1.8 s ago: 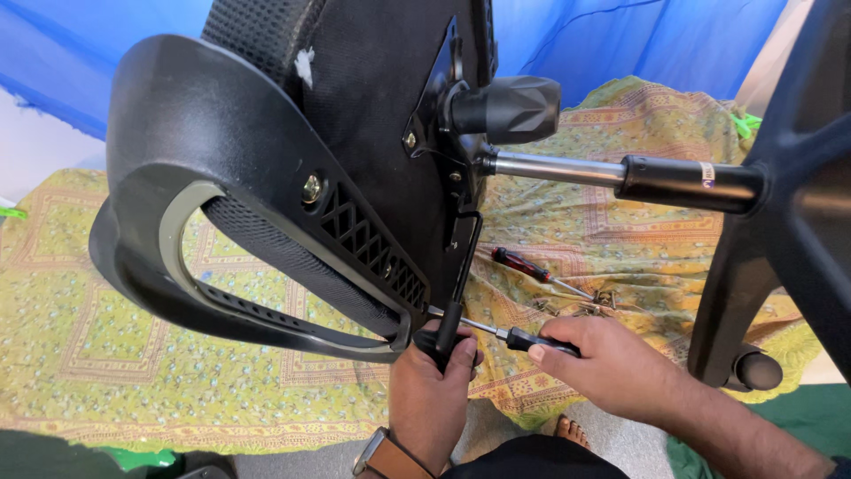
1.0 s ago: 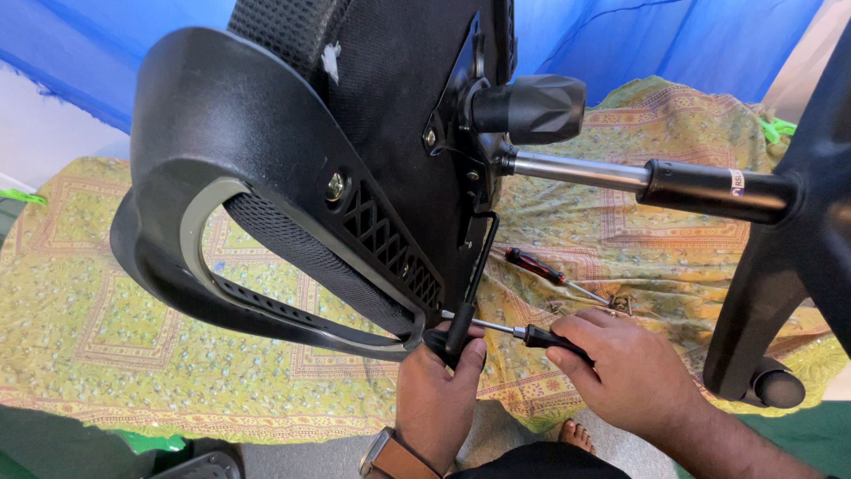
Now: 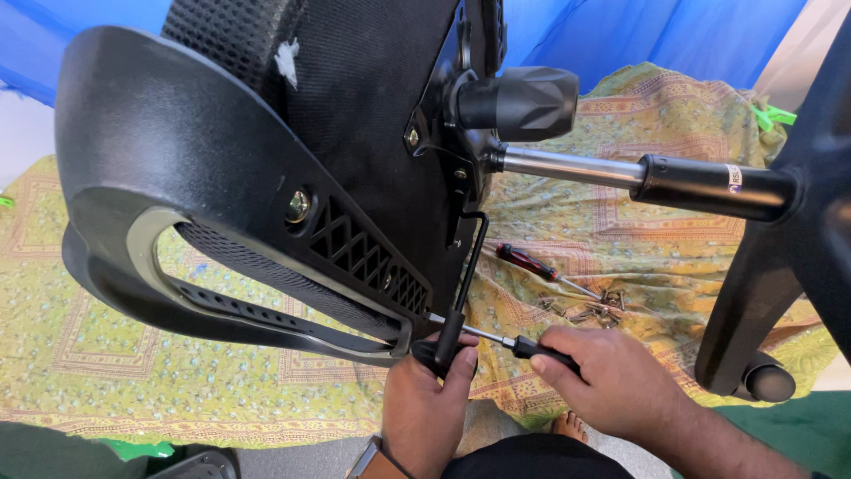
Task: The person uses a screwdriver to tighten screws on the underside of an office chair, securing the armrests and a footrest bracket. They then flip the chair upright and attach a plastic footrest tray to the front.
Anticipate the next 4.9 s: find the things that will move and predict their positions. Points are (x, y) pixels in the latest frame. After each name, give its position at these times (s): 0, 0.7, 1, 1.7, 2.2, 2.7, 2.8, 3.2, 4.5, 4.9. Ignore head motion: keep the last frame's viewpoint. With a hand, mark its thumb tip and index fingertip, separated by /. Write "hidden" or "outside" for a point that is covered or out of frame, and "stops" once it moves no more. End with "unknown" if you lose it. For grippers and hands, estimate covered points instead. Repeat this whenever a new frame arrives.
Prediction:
black office chair: (392, 153) (392, 161) (381, 151) (409, 75) (392, 38) (372, 26) (361, 35) (388, 83) (411, 153) (403, 150)
black-handled screwdriver: (524, 347) (521, 346) (514, 351) (522, 310) (521, 303) (520, 301) (519, 297) (539, 308) (536, 339) (530, 340)
left hand: (471, 356)/(472, 343) (472, 354)/(473, 347) (470, 349)/(473, 342) (454, 325)/(459, 320) (439, 306)/(442, 301) (430, 297)/(431, 298) (439, 298)/(432, 281) (403, 343)/(410, 345) (441, 323)/(386, 278) (436, 321)/(389, 283)
right hand: (537, 363)/(551, 361) (525, 355)/(543, 351) (517, 346)/(544, 379) (528, 328)/(540, 316) (533, 322)/(544, 307) (534, 326)/(544, 309) (532, 322)/(541, 302) (548, 330)/(554, 304) (543, 362)/(552, 341) (528, 348)/(552, 360)

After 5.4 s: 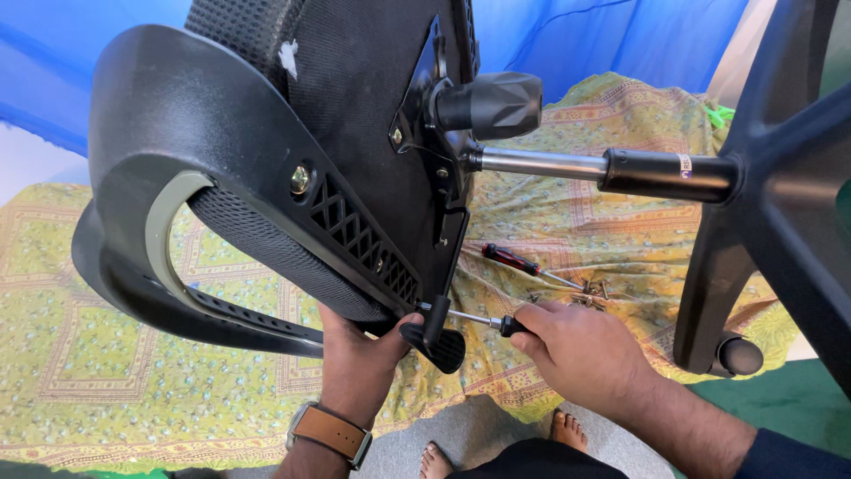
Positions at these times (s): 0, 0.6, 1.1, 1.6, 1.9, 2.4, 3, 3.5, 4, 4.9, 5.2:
black office chair: (376, 153) (380, 149) (365, 146) (356, 119) (356, 124) (347, 128) (352, 123) (348, 120) (349, 121) (350, 124) (353, 126)
black-handled screwdriver: (511, 326) (513, 330) (501, 339) (550, 275) (570, 222) (493, 235) (496, 226) stops
left hand: (419, 318)/(363, 273) (422, 316)/(376, 280) (416, 318)/(372, 278) (378, 290)/(290, 237) (395, 259)/(282, 216) (375, 245)/(269, 222) (383, 241)/(279, 214) (381, 241)/(277, 214) stops
right hand: (517, 338)/(522, 322) (516, 340)/(528, 335) (500, 339)/(532, 370) (561, 308)/(572, 281) (582, 257)/(589, 215) (502, 255)/(511, 232) (508, 248)/(509, 228) (509, 245)/(513, 232) (505, 251)/(512, 223) (510, 250)/(522, 223) (508, 251)/(518, 218)

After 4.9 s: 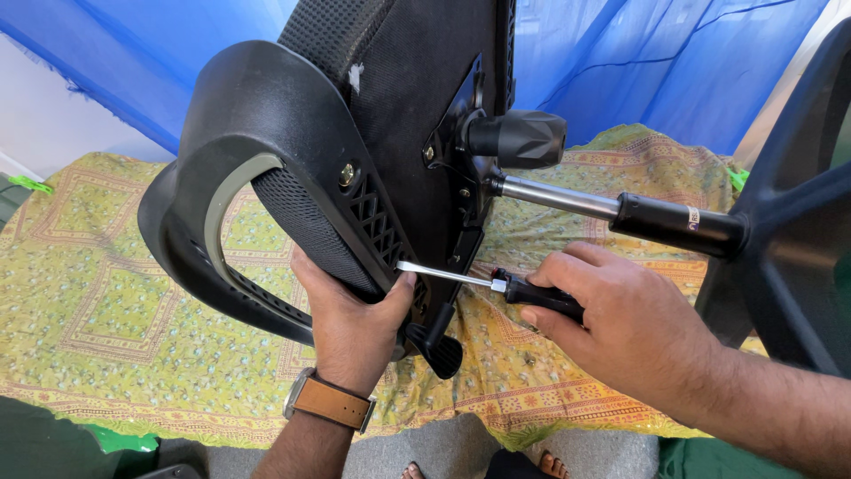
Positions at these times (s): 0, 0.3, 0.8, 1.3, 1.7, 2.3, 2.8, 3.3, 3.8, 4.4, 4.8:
black-handled screwdriver: (516, 289) (517, 291) (513, 317) (522, 287) (511, 330) (517, 312) (508, 328) (513, 318) (511, 323) (515, 309) (516, 311)
left hand: (408, 277)/(316, 225) (410, 275)/(317, 227) (409, 279)/(337, 243) (409, 285)/(332, 246) (408, 285)/(333, 251) (410, 287)/(326, 251) (403, 286)/(324, 247) stops
right hand: (525, 319)/(543, 296) (523, 319)/(540, 291) (518, 337)/(536, 349) (535, 315)/(555, 296) (511, 344)/(539, 357) (528, 327)/(537, 318) (517, 351)/(529, 352) (520, 343)/(533, 336) (516, 342)/(533, 355) (523, 331)/(533, 319) (525, 333)/(532, 321)

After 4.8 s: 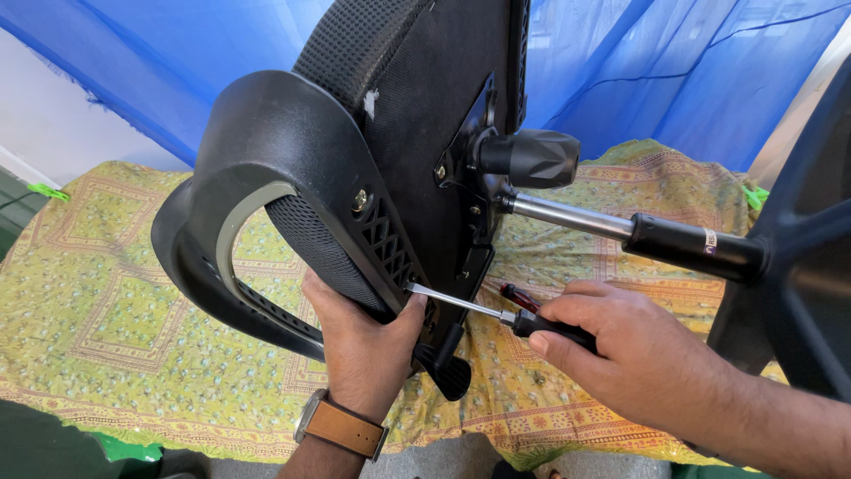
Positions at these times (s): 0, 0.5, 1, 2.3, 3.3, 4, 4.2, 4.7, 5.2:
black office chair: (422, 178) (418, 179) (412, 177) (426, 173) (429, 175) (432, 172) (430, 169) (422, 144) (397, 157)
black-handled screwdriver: (527, 323) (522, 324) (519, 337) (526, 324) (530, 317) (532, 329) (541, 315) (672, 350) (594, 383)
left hand: (419, 296)/(336, 253) (414, 294)/(336, 255) (413, 297)/(342, 262) (423, 291)/(345, 257) (428, 293)/(353, 264) (428, 292)/(351, 260) (433, 293)/(349, 253) (394, 318)/(338, 262) (358, 357)/(338, 328)
right hand: (536, 345)/(543, 333) (528, 343)/(544, 334) (509, 331)/(548, 381) (524, 334)/(543, 324) (520, 327)/(537, 319) (506, 303)/(511, 351) (534, 335)/(531, 336) (670, 395)/(674, 318) (581, 395)/(605, 370)

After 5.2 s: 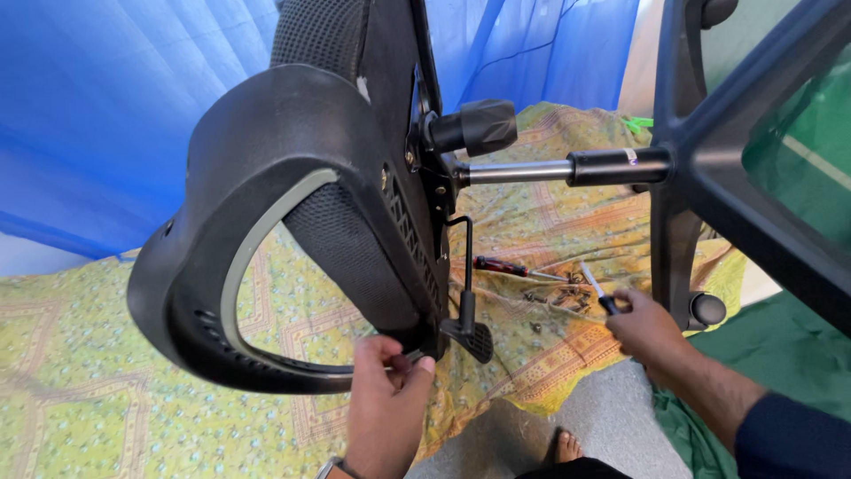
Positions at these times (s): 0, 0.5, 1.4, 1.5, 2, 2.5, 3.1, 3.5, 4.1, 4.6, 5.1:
black office chair: (392, 180) (381, 206) (380, 170) (380, 159) (382, 165) (391, 164) (399, 134) (455, 84) (584, 145) (761, 444) outside
black-handled screwdriver: (610, 306) (606, 277) (579, 257) stops
left hand: (428, 363)/(397, 348) (431, 412)/(415, 403) (329, 310)/(307, 296) (332, 294)/(315, 280) (252, 336)/(282, 341) (262, 328)/(259, 319) (208, 277)/(241, 283) (172, 191)/(200, 204) (184, 124)/(213, 148) (395, 380)/(365, 338) outside
right hand: (606, 321)/(611, 295) (611, 308)/(605, 273) (513, 151)/(515, 119) (507, 164)/(507, 133) (488, 164)/(501, 152) (481, 168)/(494, 154) (494, 153)/(502, 142) (527, 139)/(547, 124) (587, 158)/(605, 138) (642, 232)/(650, 210) (665, 365)/(664, 345)

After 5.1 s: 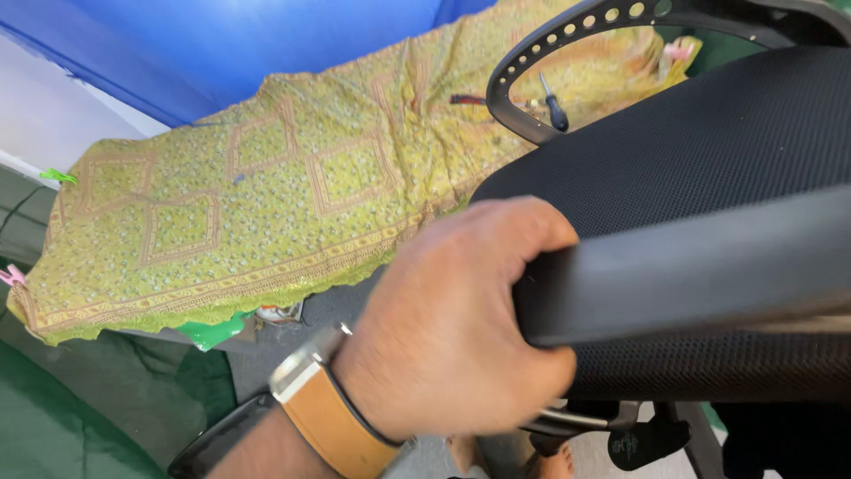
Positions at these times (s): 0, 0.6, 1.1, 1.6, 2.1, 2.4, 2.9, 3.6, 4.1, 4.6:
black office chair: (691, 220) (725, 322) (757, 370) (722, 444) (584, 455) (549, 442) (509, 433) (527, 414) (496, 369) (494, 377)
left hand: (558, 335)/(563, 266) (667, 466)/(661, 389) outside/(679, 435) outside/(655, 453) (548, 441)/(539, 406) (524, 437)/(514, 414) (542, 471)/(528, 445) outside outside/(464, 477) (474, 478)/(482, 478)
right hand: (619, 158)/(629, 150) (746, 235)/(744, 238) outside outside (624, 331)/(648, 338) (587, 340)/(615, 348) (590, 400)/(605, 383) outside outside outside

